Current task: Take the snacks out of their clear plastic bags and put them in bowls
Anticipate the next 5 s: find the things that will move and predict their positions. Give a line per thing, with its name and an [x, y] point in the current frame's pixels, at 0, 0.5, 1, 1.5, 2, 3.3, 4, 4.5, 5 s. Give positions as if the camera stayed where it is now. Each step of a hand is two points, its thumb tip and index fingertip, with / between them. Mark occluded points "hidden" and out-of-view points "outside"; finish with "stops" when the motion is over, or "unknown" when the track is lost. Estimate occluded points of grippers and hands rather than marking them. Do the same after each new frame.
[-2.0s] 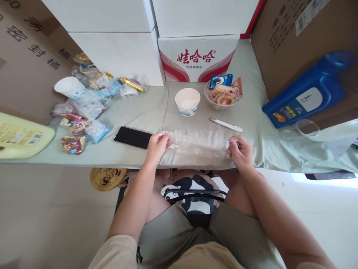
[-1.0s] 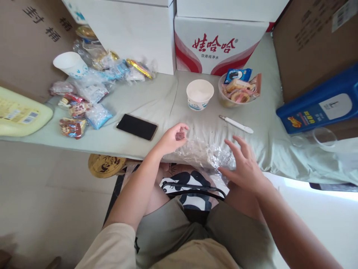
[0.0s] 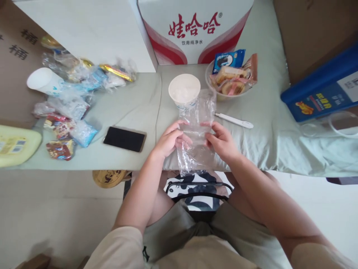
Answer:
clear plastic bag: [196, 134] [196, 142] [196, 135] [197, 138] [206, 127] hidden hidden hidden hidden
clear plastic bowl of snacks: [230, 76] [230, 76] [230, 76] [230, 76] [230, 76] [230, 76] [230, 78] [240, 76] [257, 75]
left hand: [185, 132]/[188, 125] [185, 130]/[181, 133] [190, 134]/[188, 128] [182, 127]/[179, 133] [208, 136]/[201, 127] [193, 87]/[194, 84] [182, 110]/[180, 94] [191, 122]/[187, 109] [209, 128]/[211, 118]
right hand: [203, 134]/[200, 127] [212, 128]/[204, 131] [203, 132]/[201, 122] [215, 128]/[210, 135] [208, 133]/[210, 134] [206, 127]/[200, 128] [230, 103]/[227, 94] [238, 97]/[235, 97] [230, 107]/[233, 94]

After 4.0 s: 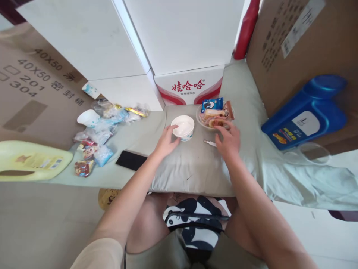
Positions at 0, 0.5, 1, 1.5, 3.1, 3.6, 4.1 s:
white paper cup with blue pattern: [183, 128] [168, 129] stops
clear plastic bowl of snacks: [215, 116] [222, 115] [234, 115] [236, 76] stops
left hand: [179, 138]/[178, 127] [186, 148]/[182, 138] [199, 154]/[199, 146] [186, 149]/[185, 141] [125, 152]/[137, 150] [112, 153]/[127, 146] [102, 153]/[118, 148]
right hand: [217, 134]/[214, 127] [222, 130]/[221, 129] [219, 137]/[221, 126] [225, 104]/[232, 102] [111, 125]/[107, 119] [101, 115]/[103, 107] [96, 110]/[100, 108]

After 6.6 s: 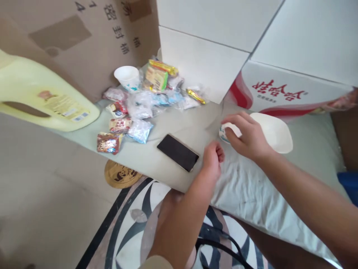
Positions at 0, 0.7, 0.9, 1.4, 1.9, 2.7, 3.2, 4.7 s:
yellow wrapped snack bar: [196, 96] [205, 98] [237, 99] [254, 157] [268, 169] [271, 176] [273, 164] [253, 144]
clear plastic bag: [197, 95] [205, 97] [237, 97] [251, 157] [265, 172] [271, 176] [271, 167] [248, 143]
white craft knife: [289, 177] [289, 177] [289, 177] [289, 177] [289, 177] [289, 177] [289, 177] [264, 175]
left hand: [220, 145]/[214, 151] [212, 144]/[204, 152] [220, 140]/[216, 147] [268, 158]/[266, 157] [275, 152]/[277, 163] [294, 185]/[282, 168] [284, 175]/[265, 156] [268, 158]/[250, 134]
right hand: [226, 128]/[219, 122] [205, 101]/[206, 99] [236, 109]/[238, 102] [284, 190]/[298, 172] [277, 189]/[273, 186] [283, 179]/[282, 169] [293, 180]/[300, 162] [289, 186]/[279, 189]

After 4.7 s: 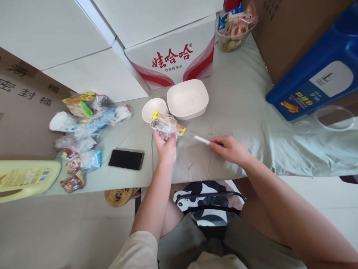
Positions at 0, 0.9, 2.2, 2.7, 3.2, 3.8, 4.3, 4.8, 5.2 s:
yellow wrapped snack bar: [168, 125] [196, 145] [193, 146] [192, 158] [216, 122] [190, 109] [183, 109] [184, 114] [185, 120]
clear plastic bag: [167, 126] [188, 145] [196, 155] [181, 160] [176, 163] [169, 167] [175, 164] [186, 162] [186, 162]
white craft knife: [204, 140] [230, 119] stops
left hand: [178, 132]/[161, 119] [161, 146]/[157, 143] [174, 143]/[173, 147] [169, 137]/[170, 144] [156, 140]/[156, 146] [155, 140]/[154, 146] [158, 140]/[158, 146] [169, 141]/[169, 133] [179, 139]/[182, 125]
right hand: [210, 143]/[209, 148] [225, 137]/[218, 130] [205, 156]/[196, 153] [195, 157]/[190, 152] [195, 136]/[200, 125] [190, 108]/[192, 104] [189, 115]/[184, 104] [187, 121]/[184, 112] [188, 127]/[184, 120]

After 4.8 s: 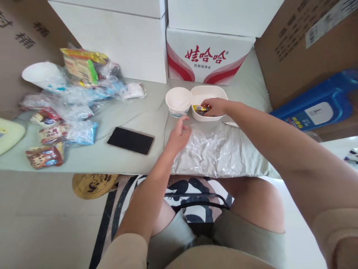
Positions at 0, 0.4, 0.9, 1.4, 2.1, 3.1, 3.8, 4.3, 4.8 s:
yellow wrapped snack bar: [201, 110] [202, 115] [207, 115] stops
clear plastic bag: [208, 149] [208, 149] [208, 149] [208, 149] [220, 144] [220, 156] [213, 151] [206, 142] [213, 145]
left hand: [190, 129]/[190, 122] [197, 130]/[201, 118] [196, 126]/[193, 118] [178, 134]/[178, 129] [176, 141]/[177, 141] [189, 145]/[184, 142] [187, 136]/[190, 126] [191, 136]/[192, 135] [202, 130]/[198, 139]
right hand: [204, 116]/[200, 108] [204, 122]/[199, 115] [227, 125]/[218, 122] [223, 181]/[213, 162] [249, 149]/[247, 146] [243, 161]/[250, 146] [209, 147]/[213, 151] [217, 137]/[212, 136] [217, 137]/[221, 142]

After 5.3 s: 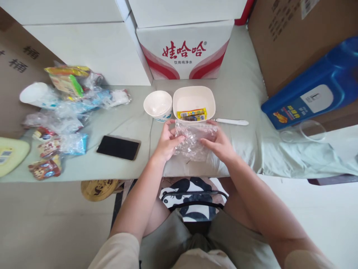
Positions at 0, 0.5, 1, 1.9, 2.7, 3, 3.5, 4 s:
white paper cup with blue pattern: [158, 106] [158, 106] [158, 106] [162, 105] [255, 92] [266, 91] [255, 79] [211, 33]
left hand: [186, 137]/[176, 122] [182, 138]/[184, 135] [189, 141]/[182, 134] [166, 121]/[161, 117] [242, 98]/[242, 97] [236, 128]/[239, 126] [184, 138]/[186, 138] [153, 146]/[158, 145]
right hand: [198, 140]/[200, 128] [204, 136]/[203, 135] [201, 141]/[203, 132] [207, 131]/[205, 136] [248, 113]/[247, 110] [247, 116]/[244, 116] [232, 103]/[236, 97] [217, 146]/[214, 135]

